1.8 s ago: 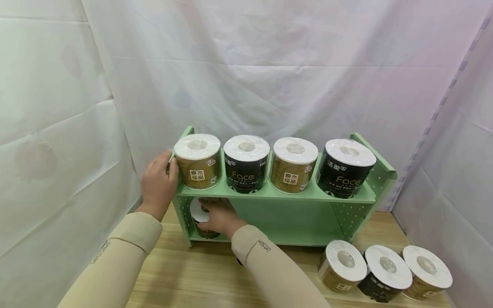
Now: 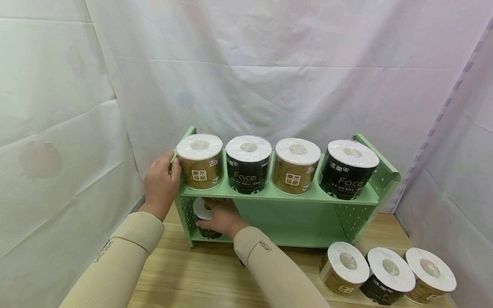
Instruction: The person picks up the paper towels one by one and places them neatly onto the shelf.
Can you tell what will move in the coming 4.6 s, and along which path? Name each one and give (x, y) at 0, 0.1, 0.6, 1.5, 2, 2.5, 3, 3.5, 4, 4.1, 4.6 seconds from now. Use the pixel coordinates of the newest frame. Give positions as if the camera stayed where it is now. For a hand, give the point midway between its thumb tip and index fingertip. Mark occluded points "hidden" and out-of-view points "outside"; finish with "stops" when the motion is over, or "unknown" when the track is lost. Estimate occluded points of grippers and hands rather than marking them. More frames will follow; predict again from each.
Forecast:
right hand: (198, 210) (198, 209) (200, 208) (210, 217) (220, 221) (231, 230) (241, 234) (254, 237) (269, 241) (273, 241) (286, 244)

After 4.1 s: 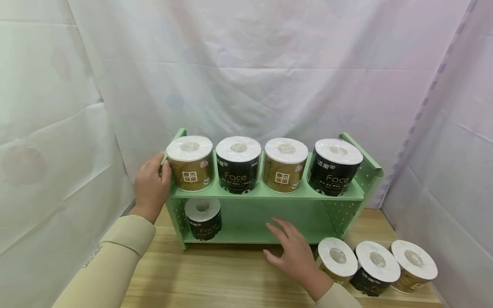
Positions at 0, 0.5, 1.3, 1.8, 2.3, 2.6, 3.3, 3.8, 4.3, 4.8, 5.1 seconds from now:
right hand: (264, 239) (278, 241) (297, 240) (304, 241) (314, 243) (318, 246) (324, 250) stops

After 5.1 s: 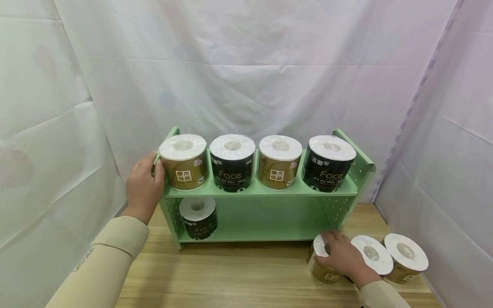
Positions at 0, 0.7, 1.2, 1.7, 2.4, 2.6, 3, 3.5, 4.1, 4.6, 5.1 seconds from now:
gold-wrapped paper roll: (329, 258) (329, 258) (329, 258) (328, 258) (327, 258) (326, 258) (323, 258) (319, 257) (314, 256) (311, 255) (307, 254)
right hand: (318, 248) (319, 246) (320, 246) (320, 246) (320, 246) (320, 246) (317, 246) (315, 245) (311, 244) (307, 244) (304, 243)

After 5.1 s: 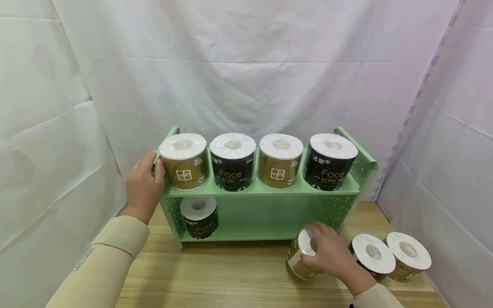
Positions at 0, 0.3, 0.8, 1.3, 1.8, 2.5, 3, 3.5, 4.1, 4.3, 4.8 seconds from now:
gold-wrapped paper roll: (309, 253) (306, 252) (299, 249) (292, 245) (284, 242) (274, 236) (268, 232) (265, 228) (261, 225) (259, 223) (255, 220)
right hand: (305, 242) (302, 241) (296, 240) (289, 238) (281, 235) (272, 230) (266, 227) (261, 224) (257, 221) (255, 218) (250, 215)

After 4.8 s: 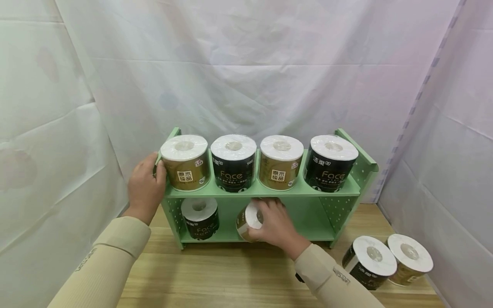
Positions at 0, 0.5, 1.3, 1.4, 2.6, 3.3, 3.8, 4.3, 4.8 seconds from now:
gold-wrapped paper roll: (256, 221) (251, 218) (243, 217) (242, 217) (236, 217) stops
right hand: (250, 216) (243, 215) (234, 212) (233, 212) (224, 210) (221, 206) stops

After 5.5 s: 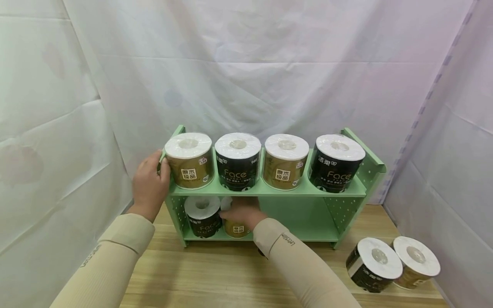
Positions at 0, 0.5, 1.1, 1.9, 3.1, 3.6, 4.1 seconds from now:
right hand: (224, 206) (223, 204) (229, 205) (245, 215) (270, 224) (283, 226) (300, 229)

